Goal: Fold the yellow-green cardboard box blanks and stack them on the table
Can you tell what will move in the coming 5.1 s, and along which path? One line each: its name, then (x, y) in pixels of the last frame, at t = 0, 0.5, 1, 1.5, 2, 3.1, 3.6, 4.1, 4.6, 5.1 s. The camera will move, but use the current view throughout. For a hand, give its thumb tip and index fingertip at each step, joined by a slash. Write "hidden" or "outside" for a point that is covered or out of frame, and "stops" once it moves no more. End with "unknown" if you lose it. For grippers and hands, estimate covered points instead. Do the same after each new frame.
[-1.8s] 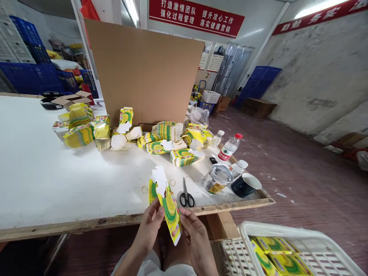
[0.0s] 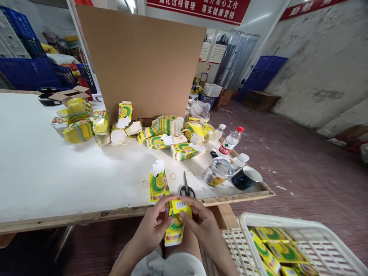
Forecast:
yellow-green cardboard box blank: (177, 221) (175, 224) (173, 229) hidden hidden hidden hidden hidden hidden hidden
yellow-green cardboard box blank: (158, 183) (158, 183) (158, 183) (158, 181) (165, 189) (170, 216) (174, 227) (177, 225) (177, 226) (174, 227)
left hand: (176, 216)/(178, 198) (176, 215)/(176, 193) (177, 218)/(176, 198) (165, 200)/(169, 187) (157, 197)/(156, 182) (169, 216)/(169, 194) (171, 224)/(170, 195) (175, 216)/(176, 196) (173, 222)/(178, 197) (172, 221)/(174, 196)

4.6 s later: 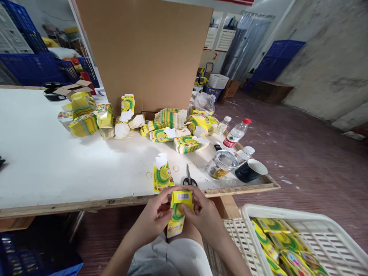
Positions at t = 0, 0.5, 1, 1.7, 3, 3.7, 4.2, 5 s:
yellow-green cardboard box blank: (179, 212) (178, 213) (300, 230) hidden hidden hidden hidden hidden
yellow-green cardboard box blank: (163, 174) (163, 174) (163, 174) (171, 190) (175, 199) (179, 208) stops
left hand: (176, 210)/(181, 187) (175, 209)/(177, 187) (166, 192)/(168, 176) (165, 189)/(175, 185) (172, 193)/(175, 187) (175, 203)/(177, 189) stops
right hand: (185, 204)/(182, 188) (185, 198)/(181, 187) (266, 209)/(280, 202) (180, 197)/(179, 195) (182, 196)/(180, 190) (189, 200)/(186, 188) (194, 192)/(194, 184) (184, 201)/(183, 188)

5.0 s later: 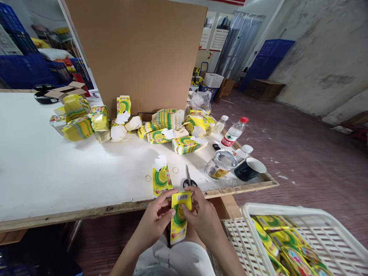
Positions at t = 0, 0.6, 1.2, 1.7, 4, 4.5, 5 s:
yellow-green cardboard box blank: (180, 215) (287, 216) hidden hidden hidden hidden hidden
yellow-green cardboard box blank: (162, 178) (160, 175) (171, 193) (168, 199) (322, 245) hidden hidden
yellow-green cardboard box blank: hidden hidden (154, 175) (154, 175) (166, 178) (171, 201) (172, 204)
left hand: (176, 209)/(178, 190) (170, 194)/(172, 181) (161, 187)/(162, 176) (167, 195)/(172, 191) (169, 196)/(170, 183) (166, 193)/(172, 183) (169, 194)/(173, 190)
right hand: (185, 205)/(183, 191) (248, 207)/(259, 202) (184, 194)/(183, 189) (175, 207)/(175, 203) (212, 197)/(213, 193) (182, 197)/(180, 194) (177, 206)/(176, 205)

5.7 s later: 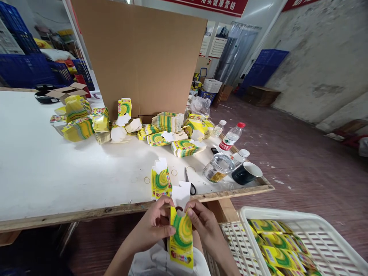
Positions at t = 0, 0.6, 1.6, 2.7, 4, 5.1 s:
yellow-green cardboard box blank: (181, 230) (179, 220) (179, 220) hidden hidden hidden
yellow-green cardboard box blank: (160, 180) (160, 180) (160, 180) (166, 183) (177, 218) (176, 219)
left hand: (179, 230)/(175, 209) (178, 216)/(179, 194) (179, 218)/(178, 194) (169, 204)/(171, 189) (175, 216)/(174, 200) (176, 213)/(177, 194)
right hand: (188, 208)/(186, 215) (183, 208)/(183, 195) (182, 208)/(181, 193) (181, 190)/(183, 186) (185, 206)/(182, 199) (181, 207)/(180, 194)

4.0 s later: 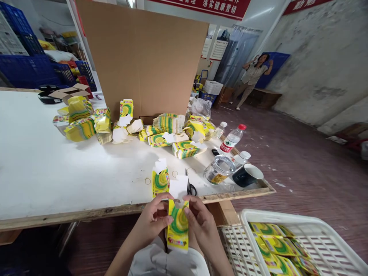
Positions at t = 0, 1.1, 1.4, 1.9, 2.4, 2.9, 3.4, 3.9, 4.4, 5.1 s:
yellow-green cardboard box blank: (178, 219) (177, 220) (183, 226) hidden hidden hidden hidden hidden hidden hidden
yellow-green cardboard box blank: (160, 179) (160, 179) (160, 179) (163, 182) (171, 194) (170, 201) (177, 208) (181, 224) (179, 225) (179, 220)
left hand: (176, 217)/(175, 200) (177, 214)/(178, 195) (183, 219)/(182, 202) (169, 203)/(172, 187) (162, 192)/(163, 182) (168, 198)/(172, 191) (174, 209)/(168, 185) (179, 221)/(177, 194) (178, 216)/(175, 195) (178, 216)/(178, 196)
right hand: (186, 207)/(183, 200) (182, 208)/(181, 195) (189, 205)/(186, 202) (195, 197)/(197, 191) (182, 199)/(181, 194) (175, 207)/(174, 206) (183, 207)/(186, 189) (194, 204)/(194, 196) (197, 205)/(191, 197) (183, 209)/(185, 196)

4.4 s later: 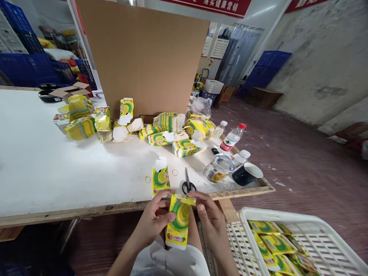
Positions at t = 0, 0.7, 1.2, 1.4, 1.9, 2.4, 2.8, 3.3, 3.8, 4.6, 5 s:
yellow-green cardboard box blank: (179, 221) (178, 217) (251, 217) (313, 261) hidden hidden hidden hidden hidden hidden hidden
yellow-green cardboard box blank: (160, 178) (160, 178) (160, 178) (162, 178) (173, 189) (171, 201) (177, 201) (184, 217) (182, 216) (189, 223) hidden
left hand: (178, 213)/(175, 193) (178, 214)/(177, 194) (175, 204)/(174, 187) (169, 200)/(169, 182) (164, 191)/(163, 179) (170, 196)/(174, 192) (174, 202)/(167, 182) (181, 216)/(178, 191) (179, 211)/(179, 190) (188, 218)/(188, 199) (166, 198)/(170, 182)
right hand: (197, 203)/(190, 195) (182, 206)/(184, 194) (239, 209)/(241, 204) (237, 204)/(242, 201) (183, 192)/(183, 190) (177, 205)/(176, 205) (182, 203)/(186, 191) (192, 201)/(191, 193) (183, 207)/(185, 194) (192, 203)/(189, 199) (258, 213)/(263, 210)

